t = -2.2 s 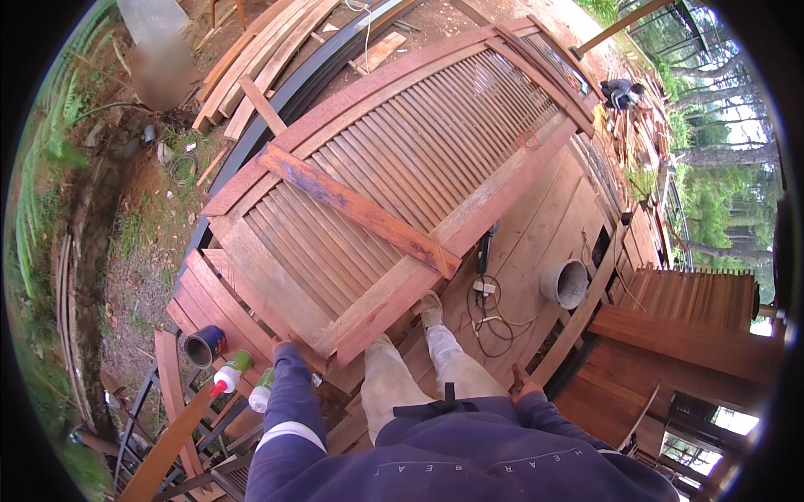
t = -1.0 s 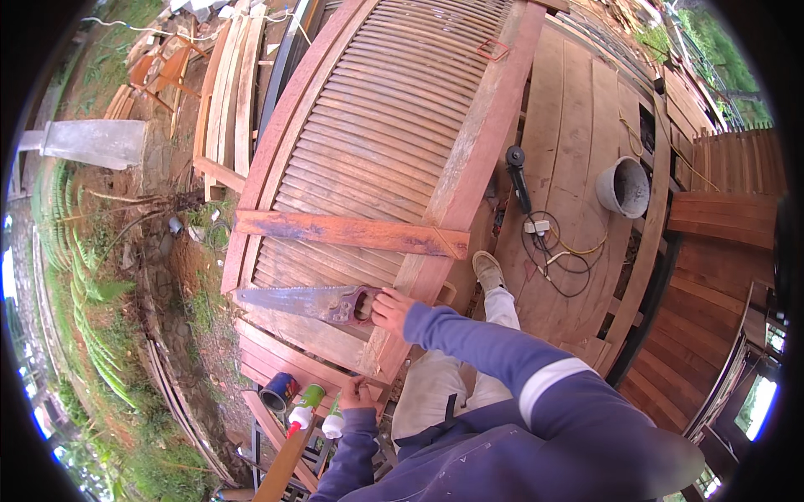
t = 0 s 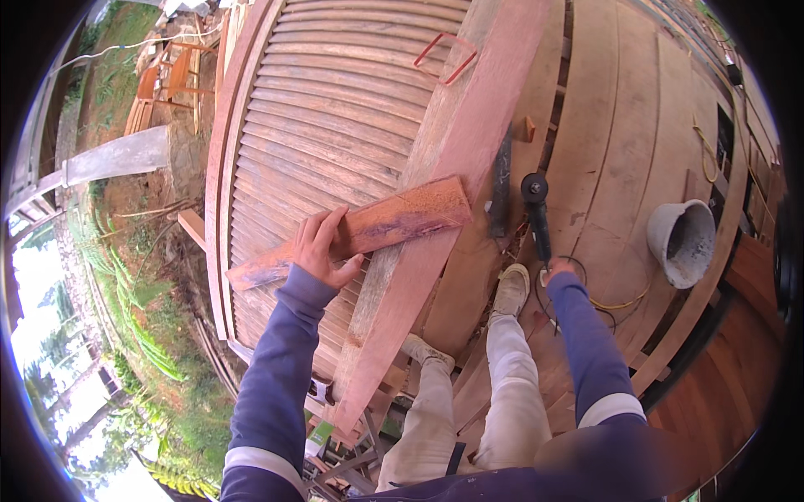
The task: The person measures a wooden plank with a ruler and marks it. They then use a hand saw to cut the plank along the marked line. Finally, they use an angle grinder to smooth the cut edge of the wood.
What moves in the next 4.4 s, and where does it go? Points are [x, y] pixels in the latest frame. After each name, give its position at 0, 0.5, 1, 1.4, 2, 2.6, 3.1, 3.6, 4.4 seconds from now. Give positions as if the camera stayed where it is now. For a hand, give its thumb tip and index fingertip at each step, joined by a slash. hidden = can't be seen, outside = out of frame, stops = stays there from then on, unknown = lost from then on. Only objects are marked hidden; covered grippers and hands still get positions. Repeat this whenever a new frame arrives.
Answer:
reddish wooden plank with dark stains: [345, 235] [366, 241] [302, 250] [325, 241] [327, 241] [341, 196] [333, 177] [326, 223] [370, 260]
plain light reddish wooden board: [277, 398] [277, 398] [277, 398] [277, 398] [277, 398] [277, 398] [297, 358] [286, 398] [295, 396]
left hand: [359, 260]/[342, 212] [390, 249]/[346, 206] [357, 277]/[316, 255] [359, 430]/[351, 421] [401, 327]/[372, 302] [358, 418]/[355, 415] [354, 377]/[335, 381] [344, 432]/[324, 435] [419, 332]/[384, 307]
right hand: [546, 276]/[551, 267] [543, 242]/[557, 226] [443, 324]/[431, 308] [387, 249]/[369, 204] [384, 237]/[365, 192] [423, 185]/[394, 149] [431, 179]/[402, 133] [411, 216]/[392, 169] [551, 252]/[536, 194]

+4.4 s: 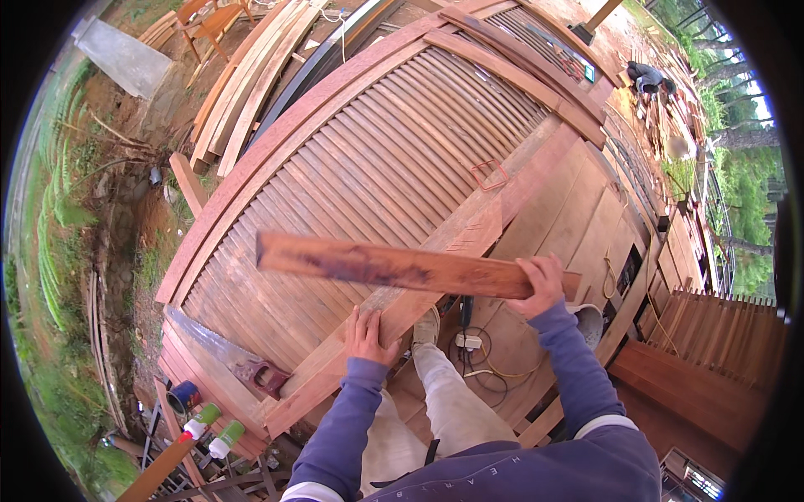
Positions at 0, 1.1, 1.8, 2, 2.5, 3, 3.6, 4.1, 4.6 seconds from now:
reddish wooden plank with dark stains: [417, 270] [416, 282] [429, 270] [440, 267] [396, 341] [396, 341] [396, 341] [396, 341] [378, 350]
black angle grinder: [466, 311] [461, 291] [492, 382] [522, 413] [605, 325] [649, 198] [573, 159] [527, 151] [537, 192]
left hand: [393, 341]/[375, 314] [415, 318]/[397, 280] [412, 312]/[399, 277] [415, 308]/[402, 272] [572, 417]/[561, 365] [685, 286]/[671, 275] [622, 217]/[593, 212] [490, 268]/[455, 266] [429, 310]/[404, 291]
right hand: [511, 296]/[519, 262] [453, 308]/[468, 305] [486, 394]/[491, 388] [517, 433]/[524, 420] [596, 377]/[605, 342] [690, 173]/[645, 181] [589, 115]/[563, 160] [520, 155]/[520, 150] [535, 212]/[529, 192]

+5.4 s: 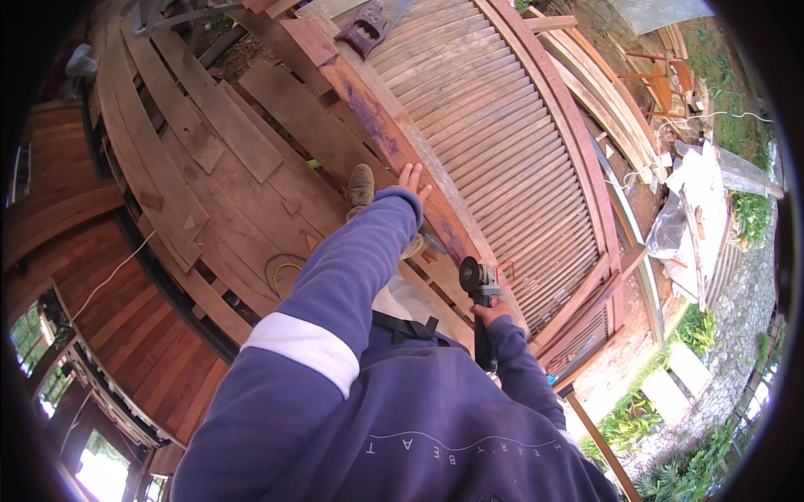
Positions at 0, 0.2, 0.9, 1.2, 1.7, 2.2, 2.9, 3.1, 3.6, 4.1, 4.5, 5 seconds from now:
black angle grinder: [484, 307] [483, 307] [485, 292] [489, 285] [488, 285] [485, 295] [487, 283] [484, 293] [485, 280] [486, 282] [480, 304] [482, 298]
left hand: [407, 200]/[427, 186] [417, 202]/[429, 184] [429, 188]/[417, 169] [429, 187]/[418, 168] [432, 190]/[425, 175] [432, 190]/[426, 175] [429, 194]/[425, 176] [430, 198]/[427, 177] [427, 194]/[421, 174] [429, 197]/[424, 178] [426, 205]/[430, 186] [426, 205]/[430, 185]
right hand: [474, 308]/[485, 307] [473, 308]/[484, 306] [475, 291]/[483, 291] [479, 284]/[488, 283] [476, 285]/[487, 288] [476, 292]/[486, 291] [476, 281]/[489, 281] [473, 288]/[486, 288] [474, 279]/[486, 281] [475, 279]/[489, 278] [469, 301]/[484, 298] [472, 293]/[486, 289]

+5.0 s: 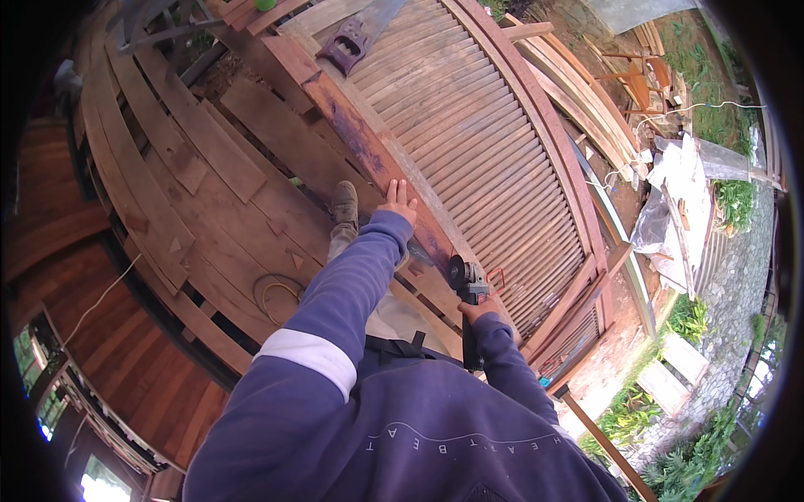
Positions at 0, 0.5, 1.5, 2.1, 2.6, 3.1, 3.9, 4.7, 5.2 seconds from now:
reddish wooden plank with dark stains: [381, 172] [379, 170] [378, 170] [375, 173] [382, 178] [454, 91] [363, 234] [361, 245] [358, 245]
black angle grinder: [471, 307] [471, 300] [468, 310] [495, 331] [487, 369] [483, 345] [432, 323] [429, 313] [429, 314]
left hand: [411, 219]/[413, 199] [411, 224]/[410, 197] [411, 225]/[412, 198] [407, 203]/[390, 173] [413, 167]/[369, 180] [409, 163]/[387, 120] [349, 252]/[346, 218] [347, 258]/[346, 228] [347, 259]/[348, 224]
right hand: [461, 303]/[474, 298] [459, 297]/[474, 291] [458, 309]/[472, 304] [486, 339]/[495, 335] [471, 383]/[479, 386] [471, 345]/[478, 351] [428, 318]/[430, 329] [423, 306]/[423, 315] [423, 307]/[422, 318]

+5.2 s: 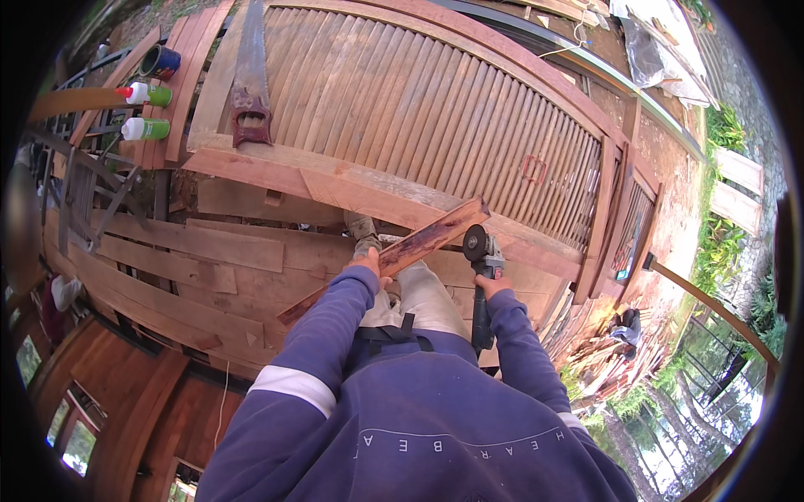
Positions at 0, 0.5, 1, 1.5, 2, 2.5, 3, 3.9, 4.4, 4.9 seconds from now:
black angle grinder: [485, 280] [484, 278] [484, 277] [485, 273] [486, 268] [488, 267] [488, 262] [490, 261] [493, 255] [492, 254]
right hand: [476, 278]/[481, 286] [476, 277]/[481, 284] [476, 275]/[482, 283] [476, 271]/[482, 279] [478, 265]/[486, 273] [479, 265]/[487, 272] [481, 261]/[488, 266] [482, 257]/[490, 263] stops

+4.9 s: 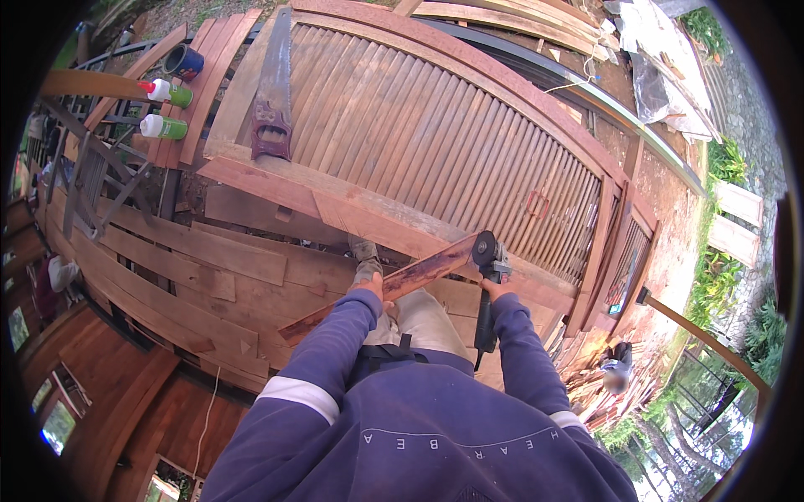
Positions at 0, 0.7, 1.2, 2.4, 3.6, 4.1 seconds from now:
reddish wooden plank with dark stains: [392, 285] [391, 285] [392, 287] [389, 283] [415, 220] [439, 231]
black angle grinder: [490, 285] [484, 303] [493, 278] [497, 316] [467, 418] [499, 393]
left hand: [390, 305]/[372, 274] [391, 304]/[374, 277] [392, 304]/[375, 278] [387, 301]/[370, 269] [388, 224]/[398, 196] [423, 266]/[423, 256]
right hand: [481, 282]/[489, 288] [475, 299]/[483, 308] [484, 275]/[492, 280] [491, 310]/[494, 313] [471, 420]/[462, 410] [503, 396]/[496, 382]

